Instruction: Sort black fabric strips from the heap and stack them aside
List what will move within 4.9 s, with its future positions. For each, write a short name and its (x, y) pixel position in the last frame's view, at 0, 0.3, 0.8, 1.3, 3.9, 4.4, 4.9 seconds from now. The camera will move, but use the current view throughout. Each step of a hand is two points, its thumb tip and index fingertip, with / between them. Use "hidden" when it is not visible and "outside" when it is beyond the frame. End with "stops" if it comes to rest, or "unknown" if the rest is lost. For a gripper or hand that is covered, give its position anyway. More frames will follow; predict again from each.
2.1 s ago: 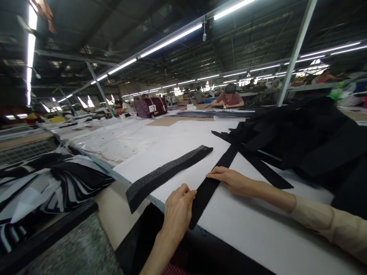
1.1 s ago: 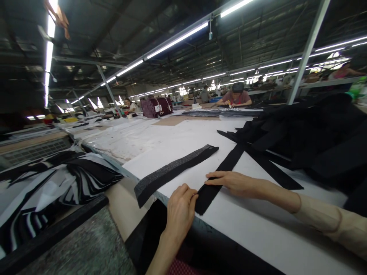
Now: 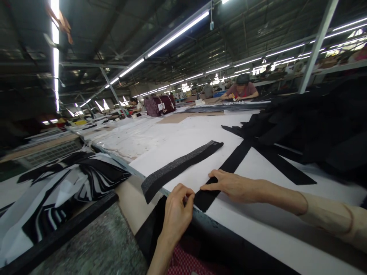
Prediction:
black fabric strip: (237, 157) (236, 156) (236, 157) (239, 157) (264, 151) stops
left hand: (193, 194)/(195, 198) (191, 198)/(196, 201) (190, 197)/(195, 201) (175, 197)/(181, 193) unknown
right hand: (227, 187)/(200, 189) (223, 187)/(196, 192) (222, 188)/(196, 192) (219, 190)/(195, 195) unknown

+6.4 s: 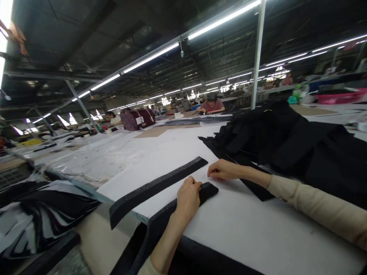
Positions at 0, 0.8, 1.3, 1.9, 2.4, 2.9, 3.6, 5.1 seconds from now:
black fabric strip: (157, 225) (160, 222) (160, 222) (162, 222) (159, 224) (164, 229) (166, 220) (165, 219)
left hand: (199, 187)/(204, 187) (199, 187)/(205, 184) (196, 188)/(204, 183) (200, 183)/(208, 184) (184, 195)/(193, 193) (177, 190)/(182, 194) (195, 187)/(203, 190) (193, 190)/(196, 194)
right hand: (213, 177)/(211, 180) (214, 179)/(210, 184) (213, 179)/(213, 185) (213, 173)/(205, 177) (215, 180)/(206, 182) (216, 181)/(203, 183) (216, 179)/(204, 180) (218, 180)/(200, 181)

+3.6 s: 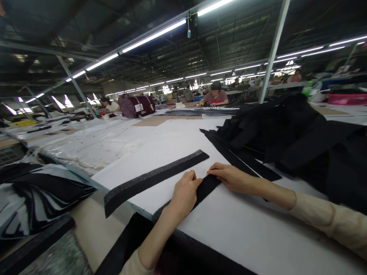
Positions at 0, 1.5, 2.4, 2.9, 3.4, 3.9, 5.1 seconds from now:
black fabric strip: (162, 214) (161, 213) (176, 223) (188, 211) (189, 212) (186, 219) (196, 197)
left hand: (195, 182)/(204, 185) (193, 185)/(196, 189) (180, 197)/(186, 198) (193, 183)/(196, 187) (183, 193)/(190, 196) (178, 204)/(185, 202) (184, 197)/(188, 197)
right hand: (218, 175)/(205, 175) (220, 176)/(201, 176) (217, 182)/(193, 184) (220, 172)/(200, 169) (221, 175)/(201, 172) (218, 181)/(193, 184) (206, 181)/(195, 177)

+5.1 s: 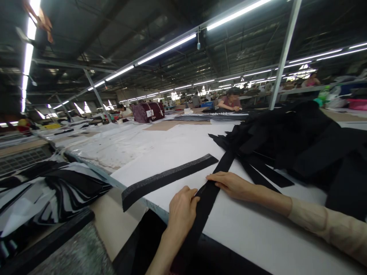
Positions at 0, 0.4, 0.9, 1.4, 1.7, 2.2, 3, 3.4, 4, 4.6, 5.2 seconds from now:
black fabric strip: (207, 197) (209, 195) (208, 193) (218, 177) (219, 169) (219, 168) (220, 171) (215, 163) stops
left hand: (196, 196)/(199, 197) (195, 200)/(200, 200) (192, 206)/(198, 201) (190, 209)/(197, 210) (202, 187)/(205, 189) (194, 202)/(200, 202) (186, 215)/(192, 211) (194, 198)/(198, 200) (188, 202)/(193, 205) (189, 204)/(191, 205) (187, 201)/(188, 206)
right hand: (217, 183)/(205, 179) (215, 188)/(205, 183) (213, 199)/(199, 192) (208, 212)/(197, 200) (213, 188)/(201, 186) (215, 188)/(201, 186) (207, 213)/(192, 205) (207, 201)/(194, 193) (208, 201)/(194, 194) (206, 205)/(192, 200) (206, 206)/(192, 190)

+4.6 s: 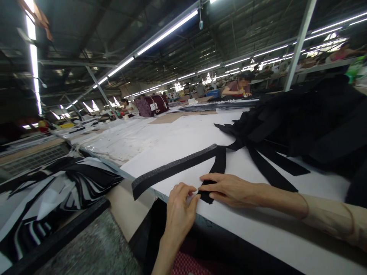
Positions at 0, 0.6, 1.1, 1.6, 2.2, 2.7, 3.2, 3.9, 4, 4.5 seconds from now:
black fabric strip: (221, 153) (218, 154) (224, 156) (237, 156) (234, 158) (236, 158) (235, 157) (247, 167) (241, 179) (200, 153)
left hand: (194, 193)/(197, 194) (192, 190)/(193, 195) (200, 200)/(201, 202) (200, 202)/(199, 206) (198, 199)/(201, 203) (204, 204)/(206, 207) (201, 205)/(204, 204) (188, 207)/(184, 216) (175, 210)/(170, 216) (138, 175)/(140, 176)
right hand: (212, 194)/(198, 190) (213, 195)/(198, 179) (211, 194)/(201, 187) (211, 202)/(207, 200) (204, 198)/(199, 195) (206, 200)/(201, 195) (206, 201)/(201, 192) (208, 202)/(208, 203) (211, 191)/(213, 193) (244, 131)/(243, 135)

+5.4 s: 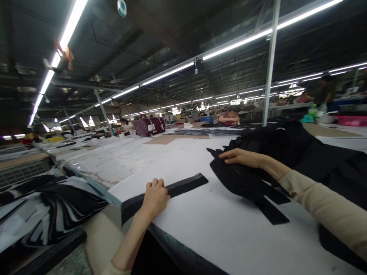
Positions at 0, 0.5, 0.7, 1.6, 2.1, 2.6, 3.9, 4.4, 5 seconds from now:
black fabric strip: (232, 174) (243, 165) (239, 166) (238, 163) stops
black fabric strip: (167, 191) (162, 193) (159, 195) hidden hidden (161, 246) (176, 231) stops
left hand: (168, 195)/(168, 197) (189, 188)/(193, 188) (185, 185)/(188, 184) unknown
right hand: (227, 160)/(220, 159) (237, 163)/(234, 160) (239, 161)/(238, 158) (207, 181)/(202, 185) (211, 182)/(204, 182) (202, 183)/(200, 193) (226, 192)/(220, 195) (225, 194)/(223, 197) (231, 188)/(224, 190)

